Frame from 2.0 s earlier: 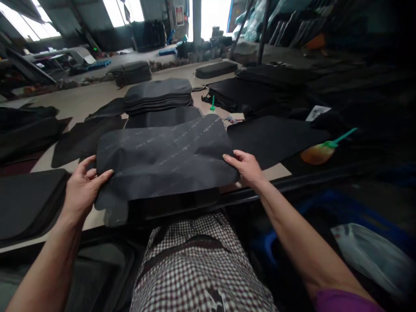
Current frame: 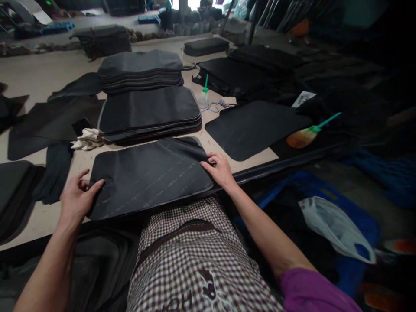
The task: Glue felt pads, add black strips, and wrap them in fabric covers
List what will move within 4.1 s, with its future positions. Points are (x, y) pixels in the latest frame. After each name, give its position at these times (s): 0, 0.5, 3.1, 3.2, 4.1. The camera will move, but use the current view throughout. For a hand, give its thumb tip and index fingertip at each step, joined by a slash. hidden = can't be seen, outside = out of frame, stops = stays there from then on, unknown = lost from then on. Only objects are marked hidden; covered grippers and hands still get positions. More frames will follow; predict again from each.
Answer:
right hand: (203, 162)/(210, 166) (202, 163)/(210, 168) (207, 167)/(212, 170) (207, 167)/(211, 170) (204, 171)/(211, 171)

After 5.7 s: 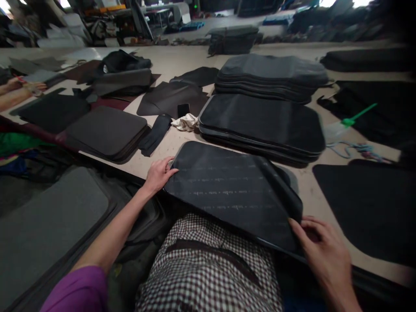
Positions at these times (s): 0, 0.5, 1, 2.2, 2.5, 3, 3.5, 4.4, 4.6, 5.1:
black fabric cover with printed lettering: (231, 192) (227, 188) (234, 188) (226, 186) (230, 186) (231, 187) (231, 186) (227, 185) (222, 185) (227, 185)
left hand: (177, 170)/(174, 159) (178, 170)/(174, 159) (195, 168)/(197, 156) unknown
right hand: (293, 223)/(300, 227) (294, 221)/(299, 227) (299, 220)/(306, 222) (293, 175)/(291, 179) (296, 177)/(299, 189) (293, 194)/(296, 189) (316, 173)/(316, 170) (303, 173)/(300, 173) (300, 174)/(300, 171) (251, 179)/(254, 175)

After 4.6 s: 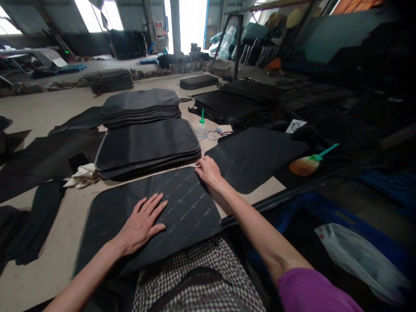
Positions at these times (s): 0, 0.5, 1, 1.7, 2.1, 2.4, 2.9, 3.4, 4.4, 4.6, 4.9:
black fabric cover with printed lettering: (153, 218) (151, 218) (152, 218) (150, 219) (151, 219) (161, 216) (159, 220) (163, 217) (160, 223) (159, 223) (151, 225)
right hand: (197, 168)/(197, 166) (167, 197)/(169, 192) (195, 188)/(196, 184) (171, 195)/(172, 188) (185, 185)/(187, 179) (193, 183)/(193, 176) (191, 195)/(191, 183) (189, 175)/(191, 167) unknown

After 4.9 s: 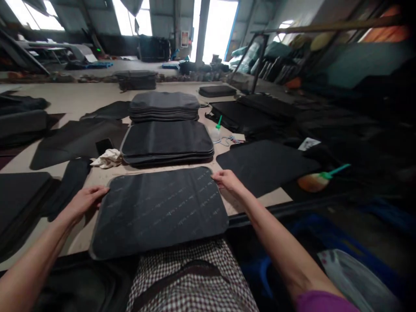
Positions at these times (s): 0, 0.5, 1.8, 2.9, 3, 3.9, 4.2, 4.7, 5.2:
black fabric cover with printed lettering: (162, 210) (163, 210) (168, 205) (167, 204) (166, 205) (165, 207) (160, 209) (160, 207) (165, 195)
left hand: (111, 190)/(109, 193) (112, 191)/(110, 191) (112, 186)/(107, 184) (108, 185)/(102, 184) (111, 184)/(107, 184) (141, 199)/(137, 182) (148, 215)/(146, 194) (145, 254)/(150, 229) (154, 233)/(158, 217)
right hand: (208, 176)/(215, 179) (210, 177)/(217, 180) (217, 181)/(218, 181) (215, 180)/(213, 176) (212, 179)/(211, 177) (191, 193)/(197, 178) (189, 204)/(193, 187) (186, 240)/(177, 223) (192, 220)/(183, 206)

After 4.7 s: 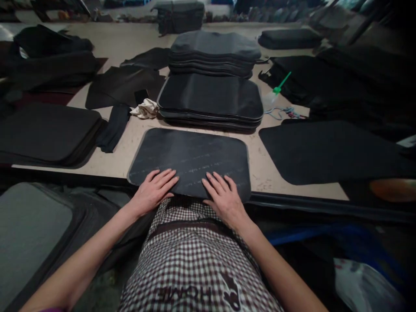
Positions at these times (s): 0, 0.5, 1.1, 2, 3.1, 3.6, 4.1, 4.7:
black fabric cover with printed lettering: (190, 163) (197, 154) (197, 156) (200, 155) (198, 161) (198, 159) (200, 159) (220, 137)
left hand: (172, 195)/(179, 179) (181, 182)/(186, 172) (178, 185)/(187, 179) (178, 182)/(180, 166) (165, 128)/(163, 121) unknown
right hand: (209, 197)/(204, 181) (218, 183)/(212, 169) (216, 190)/(208, 182) (245, 187)/(244, 178) (244, 138)/(245, 133) (243, 141)/(245, 135) (252, 156)/(245, 157) (304, 127)/(290, 117)

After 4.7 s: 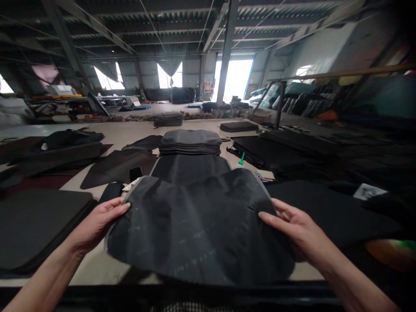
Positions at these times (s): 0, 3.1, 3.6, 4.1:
black fabric cover with printed lettering: (198, 227) (202, 176) stops
right hand: (260, 212)/(251, 198) (239, 237)/(231, 234) (239, 234)/(231, 225) (257, 258)/(252, 238)

